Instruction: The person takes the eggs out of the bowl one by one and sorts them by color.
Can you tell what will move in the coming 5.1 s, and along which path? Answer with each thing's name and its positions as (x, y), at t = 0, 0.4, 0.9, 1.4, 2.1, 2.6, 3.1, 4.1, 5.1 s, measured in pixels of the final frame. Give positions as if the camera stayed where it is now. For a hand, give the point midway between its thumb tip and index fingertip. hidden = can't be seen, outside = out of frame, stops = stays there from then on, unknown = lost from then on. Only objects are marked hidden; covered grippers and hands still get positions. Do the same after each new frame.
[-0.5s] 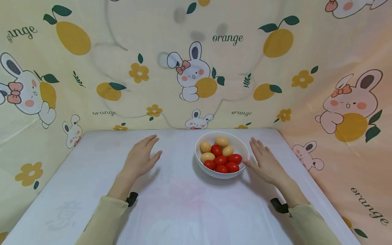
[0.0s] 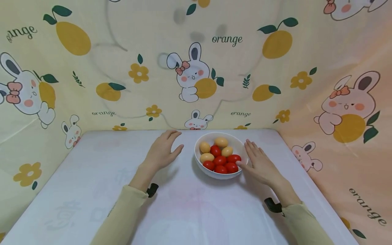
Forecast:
red egg: (220, 161) (220, 161) (220, 161) (220, 161) (220, 161) (221, 161) (222, 159) (217, 150) (184, 145)
left hand: (185, 140) (202, 140) (223, 149) (226, 161) (226, 162) (226, 163) (226, 161) (222, 150) (188, 145)

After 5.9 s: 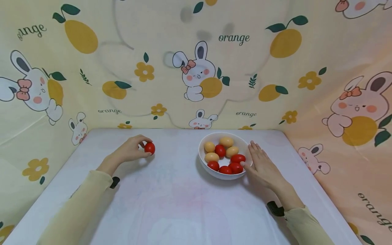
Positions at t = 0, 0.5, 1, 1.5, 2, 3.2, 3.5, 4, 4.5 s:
red egg: (149, 148) (134, 151) (131, 151) stops
left hand: (155, 149) (140, 151) (138, 151) (137, 150) (141, 145) (187, 134) (201, 136) (221, 143) (226, 147)

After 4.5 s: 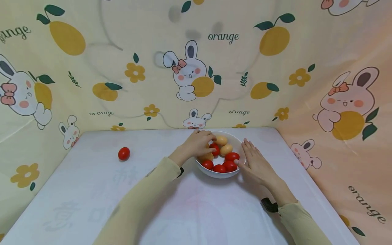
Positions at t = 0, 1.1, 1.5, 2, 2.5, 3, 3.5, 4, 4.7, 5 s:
red egg: (215, 149) (216, 153) (216, 153) (216, 153) (216, 150) (214, 148) (204, 145) (187, 142) (163, 144) (154, 145)
left hand: (219, 146) (222, 153) (222, 154) (222, 153) (223, 152) (219, 149) (209, 146) (192, 143) (168, 144) (158, 145)

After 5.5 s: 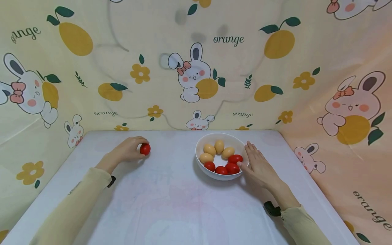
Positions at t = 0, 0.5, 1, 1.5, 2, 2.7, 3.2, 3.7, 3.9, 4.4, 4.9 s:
red egg: (145, 149) (140, 151) stops
left hand: (151, 149) (146, 152) (144, 153) (143, 154) (146, 152) (169, 147) (195, 147) (212, 148) (221, 150) (234, 155) (237, 158)

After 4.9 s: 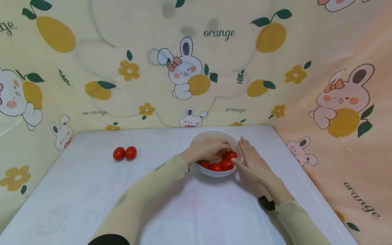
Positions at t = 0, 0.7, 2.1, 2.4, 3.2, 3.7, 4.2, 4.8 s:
red egg: (230, 156) (229, 155) (222, 147) (217, 146) (192, 142) (171, 144) (155, 145) (144, 148)
left hand: (231, 154) (233, 157) (227, 149) (222, 147) (196, 142) (176, 144) (160, 145) (150, 148)

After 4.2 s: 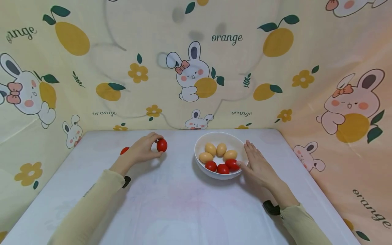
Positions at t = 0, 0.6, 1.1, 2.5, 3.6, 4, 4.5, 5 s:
red egg: (162, 146) (150, 148) (148, 151) (151, 152) stops
left hand: (166, 146) (156, 149) (154, 151) (156, 150) (186, 145) (200, 143) (222, 148) (235, 157)

